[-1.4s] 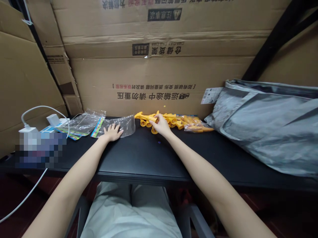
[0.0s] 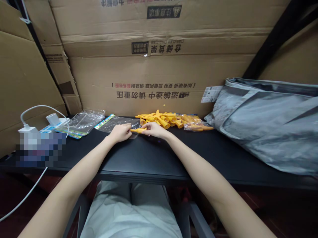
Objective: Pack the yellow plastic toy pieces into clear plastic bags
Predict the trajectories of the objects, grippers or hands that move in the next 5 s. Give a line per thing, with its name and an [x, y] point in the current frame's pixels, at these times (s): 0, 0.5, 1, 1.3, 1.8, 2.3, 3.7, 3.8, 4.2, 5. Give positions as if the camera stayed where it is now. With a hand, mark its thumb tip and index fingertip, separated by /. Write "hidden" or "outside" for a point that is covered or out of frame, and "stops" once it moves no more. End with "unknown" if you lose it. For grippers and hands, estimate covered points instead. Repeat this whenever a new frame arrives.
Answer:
clear plastic bag with colorful header: [117, 125] [124, 126] [124, 126] [125, 127] [123, 130] [122, 129] [121, 129] [121, 129] [123, 134] [125, 134]
yellow plastic toy piece: [138, 131] [130, 132] [125, 129] [123, 129] [119, 136] [115, 133] [115, 133] [115, 133] [114, 137] [117, 138]
yellow plastic toy piece: hidden hidden hidden hidden [155, 128] hidden [141, 123] [141, 124] [127, 129] [125, 128]
left hand: [130, 132]/[130, 133] [110, 122]/[109, 118] [109, 127]/[110, 122] [110, 128]/[111, 124] [118, 124]/[117, 119] [113, 125]/[110, 120] [113, 125]/[111, 121] [113, 124]/[112, 121] [115, 123]/[115, 124] [117, 123]/[119, 123]
right hand: [140, 134]/[140, 131] [137, 137]/[136, 134] [132, 132]/[132, 132] [129, 133]/[129, 130] [127, 138]/[123, 133] unknown

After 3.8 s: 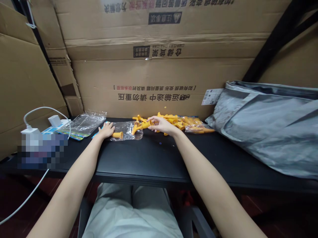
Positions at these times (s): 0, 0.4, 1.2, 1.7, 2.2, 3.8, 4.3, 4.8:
clear plastic bag with colorful header: [122, 131] [124, 136] [126, 135] [123, 133] [122, 134] [123, 139] [123, 139] [122, 136]
yellow plastic toy piece: [142, 126] [128, 131] [126, 129] [121, 128] [121, 129] hidden hidden [120, 132]
yellow plastic toy piece: hidden hidden hidden [141, 124] [140, 125] [133, 131] [133, 131] [124, 130]
left hand: [114, 126]/[113, 123] [116, 125]/[116, 126] [118, 124]/[120, 125] [114, 124]/[114, 127] [116, 128]/[114, 126] unknown
right hand: [149, 127]/[146, 122] [135, 135]/[135, 130] [134, 125]/[131, 127] [149, 120]/[144, 115] [145, 126]/[140, 123] [141, 133]/[138, 132] [141, 133]/[139, 132] [137, 134]/[130, 131]

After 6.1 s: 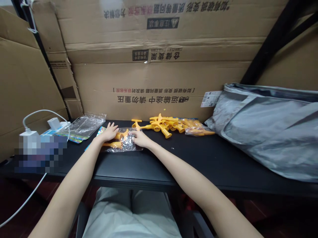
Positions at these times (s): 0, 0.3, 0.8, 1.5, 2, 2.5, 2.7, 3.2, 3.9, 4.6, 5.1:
clear plastic bag with colorful header: [119, 140] [119, 136] [116, 135] [120, 136] [122, 138] [123, 137] [123, 137] [122, 136] [118, 133] [121, 134] [125, 136]
yellow plastic toy piece: [144, 127] [141, 128] [151, 137] [132, 135] [132, 139] [132, 141] [127, 138] [122, 136] [122, 136] [122, 136] hidden
yellow plastic toy piece: [136, 123] [136, 123] [136, 123] [136, 123] [136, 123] [136, 123] [136, 123] [136, 123] [136, 124] [142, 132] [132, 134]
left hand: [117, 128]/[117, 125] [116, 128]/[115, 123] [111, 122]/[110, 119] [110, 121]/[109, 120] [118, 124]/[114, 119] [113, 122]/[110, 121] [112, 122]/[110, 122] [111, 124]/[106, 122] [106, 123]/[102, 122] [110, 122]/[107, 122] [116, 121]/[114, 121]
right hand: [134, 137]/[127, 135] [145, 128]/[141, 124] [153, 133]/[151, 129] [138, 136]/[137, 134] [131, 140]/[130, 139] [138, 136]/[138, 137] [135, 137]/[132, 137] [141, 132]/[137, 131] [139, 127]/[135, 124] [148, 132]/[145, 131] [135, 136]/[133, 133]

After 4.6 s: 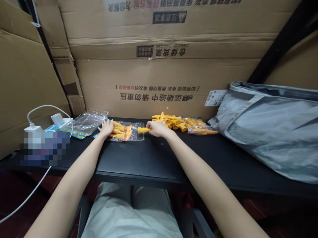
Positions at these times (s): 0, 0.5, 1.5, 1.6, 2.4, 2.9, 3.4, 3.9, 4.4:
clear plastic bag with colorful header: [123, 132] [127, 133] [129, 134] [129, 134] [127, 134] [128, 134] [128, 134] [124, 131] [126, 135]
yellow plastic toy piece: [144, 130] [135, 131] [138, 133] [137, 133] [134, 132] hidden hidden hidden hidden
left hand: [112, 120]/[109, 119] [118, 119]/[116, 119] [123, 119]/[119, 118] [121, 118]/[118, 118] [122, 122]/[118, 118] [117, 118]/[117, 118] [120, 123]/[117, 118] [113, 126]/[113, 117] [120, 121]/[119, 126]
right hand: [150, 131]/[147, 129] [137, 134]/[135, 130] [140, 132]/[144, 131] [139, 132]/[143, 130] [136, 133]/[141, 133] [135, 132]/[140, 132] [143, 130]/[143, 131] [139, 127]/[142, 132] [148, 127]/[148, 128]

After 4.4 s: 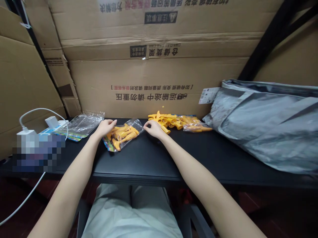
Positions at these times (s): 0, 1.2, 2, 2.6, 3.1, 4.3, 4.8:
clear plastic bag with colorful header: [123, 136] [128, 143] [128, 147] [128, 147] [127, 148] [139, 122] hidden
left hand: [116, 122]/[116, 127] [120, 129]/[117, 128] [118, 130]/[118, 128] [116, 132]/[117, 130] [119, 132]/[118, 130] [114, 118]/[112, 115] [116, 125]/[116, 118]
right hand: [145, 127]/[145, 127] [143, 129]/[144, 128] [143, 130]/[144, 127] [145, 132]/[143, 132] [145, 130]/[144, 133] [151, 114]/[149, 114] unknown

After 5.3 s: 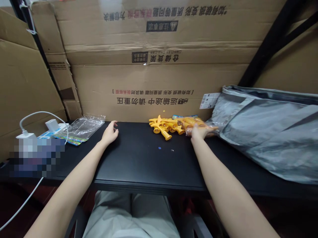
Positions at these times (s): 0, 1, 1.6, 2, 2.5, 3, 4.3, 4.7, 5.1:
clear plastic bag with colorful header: [83, 128] [86, 128] [89, 128] [91, 125] [121, 129] [117, 129] [111, 129] [117, 130] [124, 129]
yellow plastic toy piece: [164, 133] [164, 133] [164, 133] [164, 133] [164, 133] [164, 131] [142, 136] [142, 137] [138, 136]
left hand: [117, 130]/[118, 123] [109, 132]/[104, 131] [98, 133]/[99, 131] [100, 126]/[100, 120] [118, 138]/[125, 135] [110, 134]/[116, 130] [124, 138]/[124, 138] [128, 138]/[128, 138] [134, 139]/[134, 139]

